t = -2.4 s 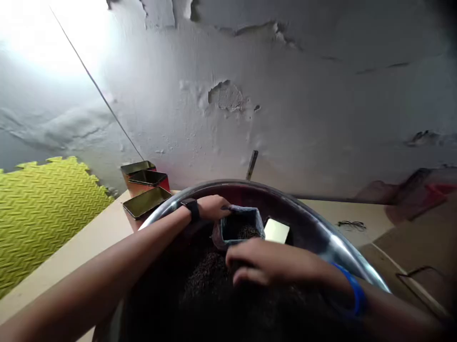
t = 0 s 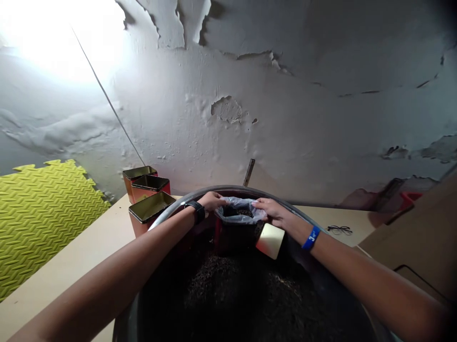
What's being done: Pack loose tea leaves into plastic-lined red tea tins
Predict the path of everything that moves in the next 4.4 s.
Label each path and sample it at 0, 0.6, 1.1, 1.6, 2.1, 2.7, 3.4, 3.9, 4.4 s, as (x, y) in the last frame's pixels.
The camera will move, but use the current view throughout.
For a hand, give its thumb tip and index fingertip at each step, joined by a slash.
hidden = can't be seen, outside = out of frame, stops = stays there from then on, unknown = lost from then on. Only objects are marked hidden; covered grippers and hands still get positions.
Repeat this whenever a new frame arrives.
tin lid, black with gold inside: (270, 240) (270, 240) (270, 240) (270, 240) (270, 240) (270, 241) (233, 215) (233, 212) (237, 220)
left hand: (228, 203)/(226, 204) (229, 192)/(228, 186) (229, 204)/(234, 207) (233, 213)/(234, 214) (230, 207)/(233, 206) (233, 210)/(235, 216) (219, 197)/(218, 199) (226, 202)/(228, 202) unknown
right hand: (251, 204)/(255, 207) (251, 195)/(250, 194) (242, 210)/(237, 209) (236, 203)/(234, 198) (231, 207)/(230, 209) (273, 227)/(274, 224) (234, 223)/(229, 216) (227, 223)/(228, 202) (233, 240)/(226, 203)

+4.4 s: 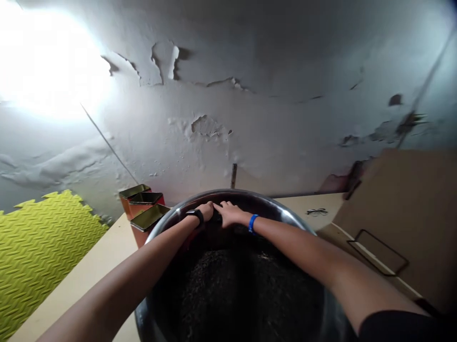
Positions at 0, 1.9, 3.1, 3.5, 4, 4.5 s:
red tea tin: (221, 231) hidden (327, 225) stops
red tea tin: (148, 224) (109, 220) (236, 227) (232, 227) (239, 230) (247, 237)
tin lid, black with gold inside: (220, 215) hidden (333, 214) stops
translucent plastic liner bag: hidden hidden (238, 209) (233, 205) (241, 209) (249, 215)
right hand: (220, 233)/(212, 204) (135, 214)/(132, 214) (242, 197)/(241, 199) (245, 209)/(244, 207) (246, 198)/(242, 199) (243, 201)/(242, 203)

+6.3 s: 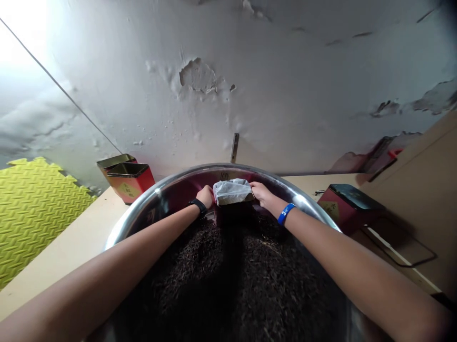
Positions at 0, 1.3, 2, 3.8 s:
red tea tin: (234, 209) (230, 204) (226, 205) (236, 224)
translucent plastic liner bag: (233, 191) (231, 183) (225, 185) (237, 218)
left hand: (215, 198)/(214, 194) (217, 189)/(216, 189) (210, 202)/(209, 202) (229, 211)/(239, 207)
right hand: (246, 192)/(243, 190) (247, 197)/(247, 197) (245, 199)/(242, 200) (224, 273)/(215, 263)

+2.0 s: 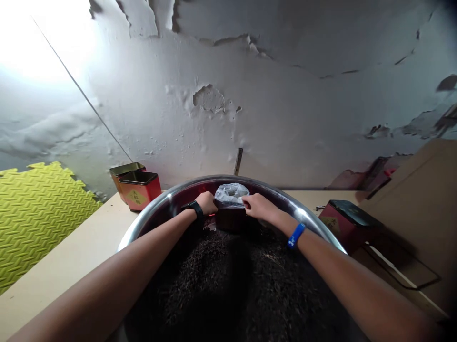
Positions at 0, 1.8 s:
red tea tin: (231, 215) (241, 234)
translucent plastic liner bag: (231, 196) (242, 228)
left hand: (215, 211)/(214, 211) (235, 221)/(243, 217)
right hand: (250, 210)/(247, 211) (230, 281)/(221, 272)

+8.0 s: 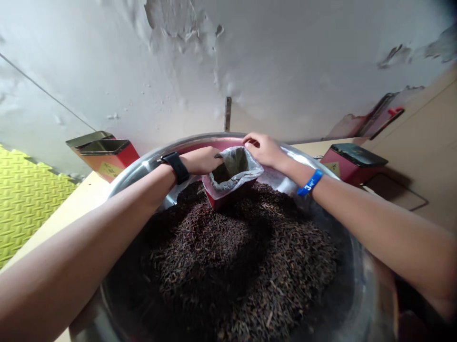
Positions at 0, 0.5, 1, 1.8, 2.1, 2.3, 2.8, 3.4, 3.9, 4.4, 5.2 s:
red tea tin: (231, 184) (231, 182) (229, 186) (226, 192) (225, 197) (225, 198) (229, 205) (225, 200) (226, 189) (218, 168) (223, 180)
translucent plastic liner bag: (233, 170) (234, 170) (231, 178) (226, 188) (225, 193) (225, 194) (231, 202) (226, 196) (226, 185) (218, 160) (225, 175)
right hand: (246, 147)/(243, 148) (255, 208)/(254, 200) (254, 220)/(245, 206) (218, 203)/(214, 200) (221, 199)/(217, 197) (216, 205)/(217, 205) (226, 290)/(199, 253) (210, 224)/(210, 211) (222, 185)/(220, 182) (214, 202)/(207, 200) (222, 236)/(224, 233)

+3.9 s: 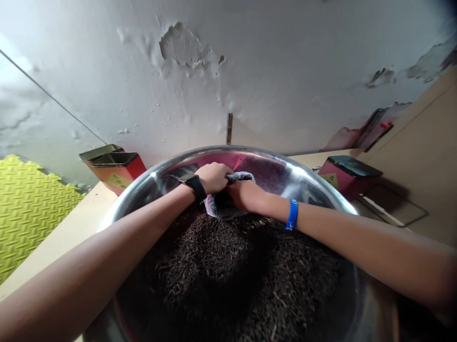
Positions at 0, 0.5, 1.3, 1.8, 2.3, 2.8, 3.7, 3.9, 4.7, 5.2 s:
red tea tin: (229, 199) (221, 180) (226, 191) (226, 194) (227, 193) (228, 193) (226, 198) stops
translucent plastic liner bag: (229, 196) (221, 172) (228, 186) (226, 190) (228, 189) (228, 189) (226, 194) (228, 188) (228, 193) (225, 193)
left hand: (225, 179)/(231, 179) (215, 165)/(217, 159) (225, 170)/(223, 177) (224, 174)/(222, 180) (227, 174)/(225, 180) (226, 175)/(225, 181) (225, 180)/(227, 185) (225, 178)/(225, 183) (225, 179)/(227, 184) (222, 183)/(225, 185)
right hand: (225, 195)/(223, 193) (219, 212)/(212, 211) (226, 247)/(227, 243) (230, 191)/(229, 193) (229, 247)/(226, 238) (227, 263)/(230, 250) (223, 199)/(224, 196) (211, 217)/(216, 216) (227, 278)/(235, 270) (220, 201)/(221, 196)

